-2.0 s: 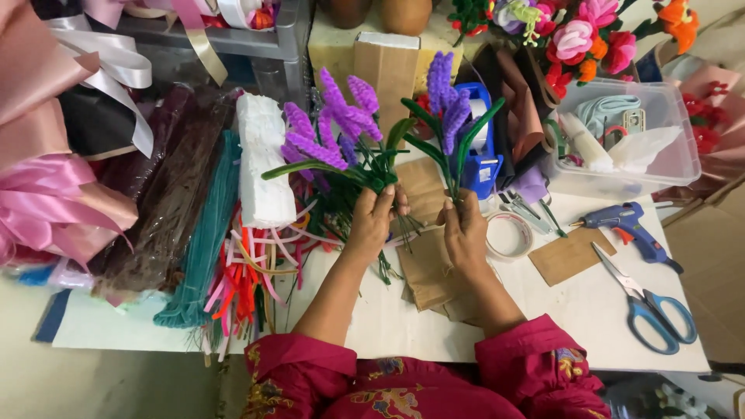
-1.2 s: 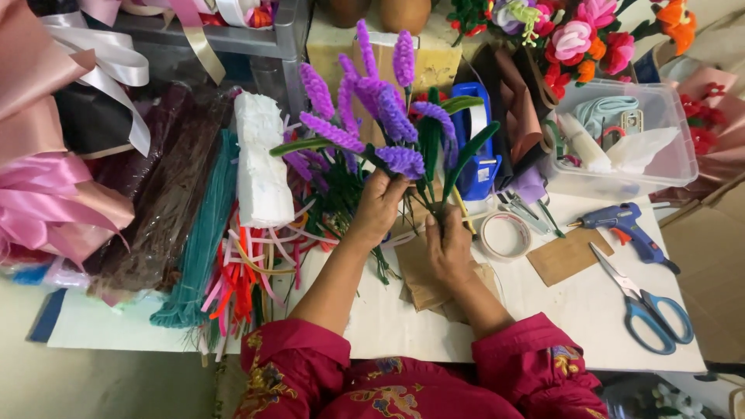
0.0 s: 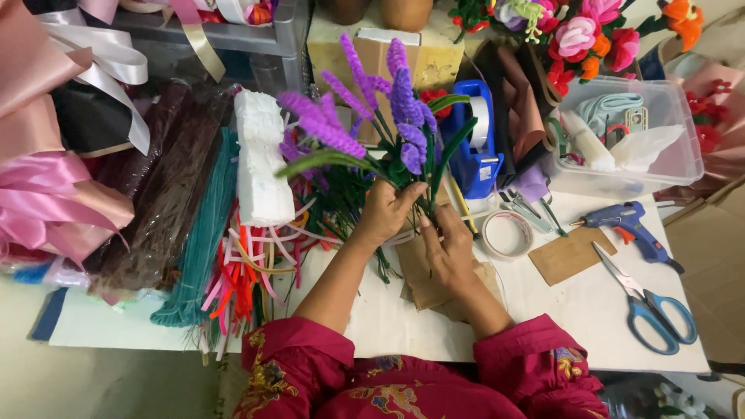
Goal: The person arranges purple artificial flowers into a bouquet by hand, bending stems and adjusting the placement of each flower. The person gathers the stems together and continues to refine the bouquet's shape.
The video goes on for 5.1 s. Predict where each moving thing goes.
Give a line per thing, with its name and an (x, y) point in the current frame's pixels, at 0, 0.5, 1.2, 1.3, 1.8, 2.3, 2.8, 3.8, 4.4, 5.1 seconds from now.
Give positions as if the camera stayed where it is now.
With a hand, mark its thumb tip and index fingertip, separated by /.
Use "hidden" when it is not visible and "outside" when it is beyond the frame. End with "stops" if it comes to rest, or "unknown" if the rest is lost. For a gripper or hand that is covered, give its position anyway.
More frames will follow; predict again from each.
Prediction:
purple lavender bouquet: (363, 126) (377, 129) (364, 137) (368, 133) (393, 126) (380, 137) (342, 138) (421, 145) (439, 153) (377, 122)
blue-violet lavender sprig: (417, 142) (442, 142) (426, 148) (427, 146) (443, 147) (431, 148) (451, 127) (391, 169) stops
left hand: (416, 192)/(416, 178) (445, 187)/(441, 188) (435, 195)/(442, 222) (436, 191)/(443, 222) (436, 202)/(430, 205) (416, 196)/(418, 208) (386, 193)/(396, 196) (444, 216)/(448, 230) (422, 221)/(418, 213) (359, 210)/(347, 215)
right hand: (424, 217)/(425, 224) (417, 219)/(429, 221) (417, 224)/(419, 229) (417, 225)/(415, 233) (431, 224)/(430, 227) (426, 221)/(420, 228) (451, 193)/(446, 190) (435, 232)/(422, 250) (449, 231)/(441, 240) (388, 180)/(384, 188)

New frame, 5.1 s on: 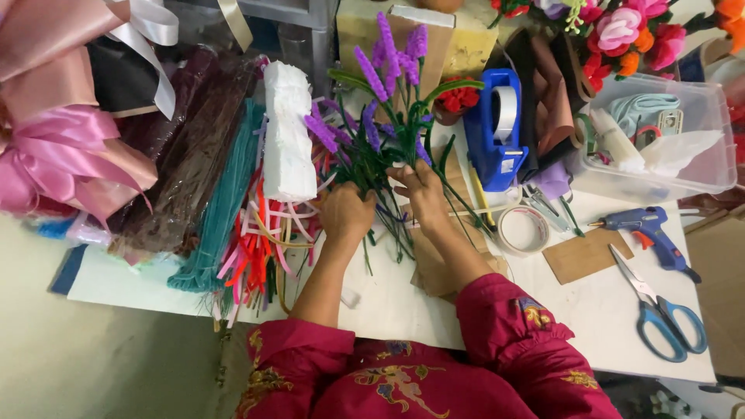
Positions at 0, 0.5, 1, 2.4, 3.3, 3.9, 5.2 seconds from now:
purple lavender bouquet: (400, 105) (388, 108) (497, 81) (415, 79) (465, 50) (439, 77) (472, 80)
loose bunch of purple lavender stems: (349, 154) (351, 145) (397, 106) (342, 117) (371, 130) (374, 167) (374, 167)
left hand: (374, 194)/(361, 198) (381, 190)/(370, 185) (404, 161)/(396, 150) (376, 150)/(372, 138) (393, 160)/(364, 153) (408, 141)/(413, 124) (421, 165)/(413, 148)
right hand: (406, 165)/(401, 173) (397, 176)/(388, 185) (469, 155)/(457, 157) (446, 142)/(449, 152) (475, 130)/(468, 138) (455, 156)/(446, 162) (465, 168)/(454, 164)

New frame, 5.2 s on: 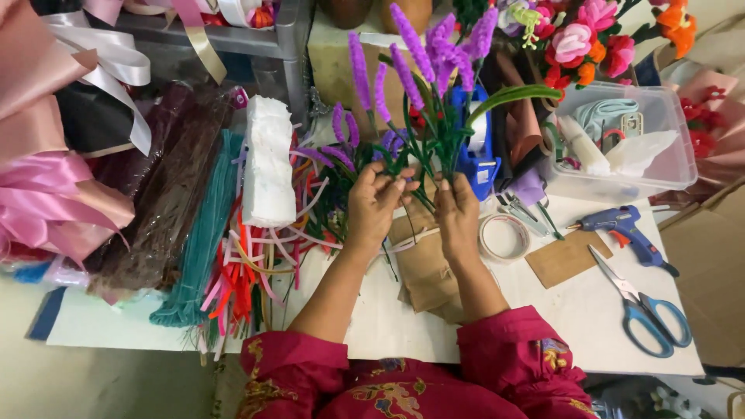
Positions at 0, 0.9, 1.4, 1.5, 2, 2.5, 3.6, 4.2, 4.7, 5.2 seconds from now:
purple lavender bouquet: (445, 99) (424, 101) (405, 117) (399, 116) (387, 129) (387, 127) (394, 125) (405, 191) (402, 204) (409, 208)
left hand: (403, 182)/(394, 166) (409, 183)/(416, 183) (363, 115)/(358, 115) (360, 108)/(353, 126) (334, 120)/(338, 130) (330, 117)/(333, 129) (420, 198)/(425, 186) (382, 269)/(392, 271) (370, 279)/(381, 286) (370, 285)/(382, 290)
right hand: (446, 183)/(435, 180) (424, 184)/(413, 185) (425, 194)/(423, 199) (422, 194)/(418, 199) (420, 198)/(418, 205) (416, 195)/(412, 208) (400, 234)/(404, 194) (467, 155)/(440, 159) (455, 184)/(442, 175) (467, 195)/(469, 193)

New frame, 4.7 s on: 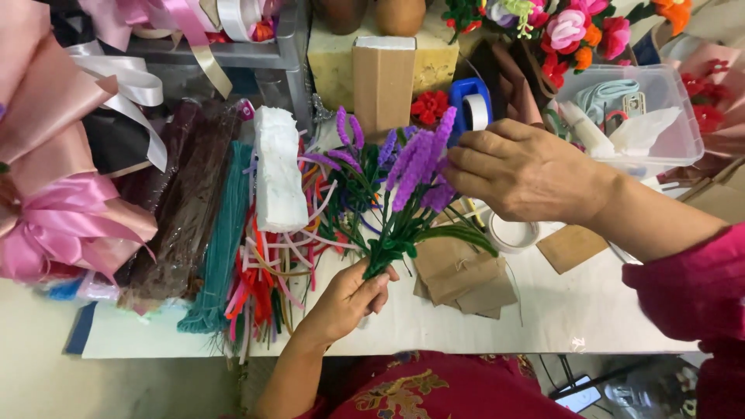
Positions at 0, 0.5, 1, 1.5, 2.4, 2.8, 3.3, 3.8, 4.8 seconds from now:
purple lavender bouquet: (410, 200) (417, 204) (418, 208) (425, 211) (415, 201) (415, 200) (416, 201) (363, 139) (391, 119)
left hand: (384, 276)/(395, 281) (384, 281)/(397, 285) (386, 286)/(397, 289) (393, 291)/(404, 292) (384, 283)/(397, 284) (386, 285)/(399, 286) (393, 283)/(406, 285) (396, 206)/(402, 194) (426, 179)/(423, 177)
right hand: (460, 176)/(447, 169) (472, 186)/(474, 184) (481, 183)/(481, 191) (467, 184)/(475, 191) (453, 177)/(445, 169) (448, 189)/(437, 207) (441, 182)/(470, 197) (461, 201)/(450, 190) (416, 159)/(415, 160)

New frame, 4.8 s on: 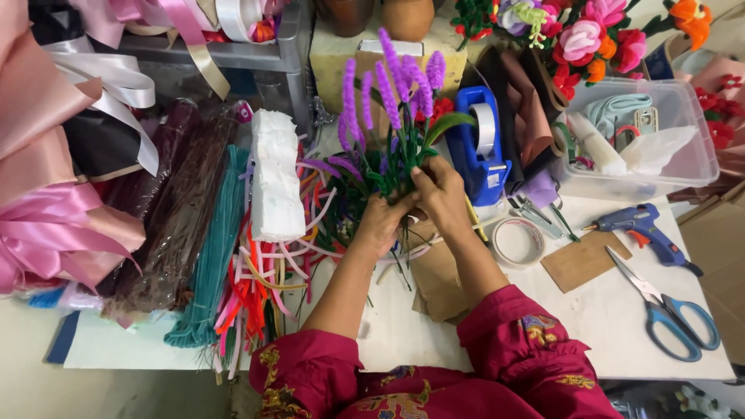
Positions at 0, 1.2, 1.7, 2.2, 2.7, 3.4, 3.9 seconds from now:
purple lavender bouquet: (393, 128) (371, 143) (379, 147) (385, 145) (377, 143) (368, 152) (374, 151)
left hand: (427, 191)/(424, 189) (410, 190)/(416, 189) (412, 202)/(410, 193) (414, 194)/(412, 182) (399, 190)/(399, 185) (411, 193)/(407, 193) (400, 195)/(406, 194)
right hand: (418, 171)/(416, 171) (432, 174)/(429, 174) (417, 189)/(418, 187) (423, 184)/(425, 196) (414, 185)/(418, 200) (409, 196)/(402, 207) (411, 189)/(409, 197)

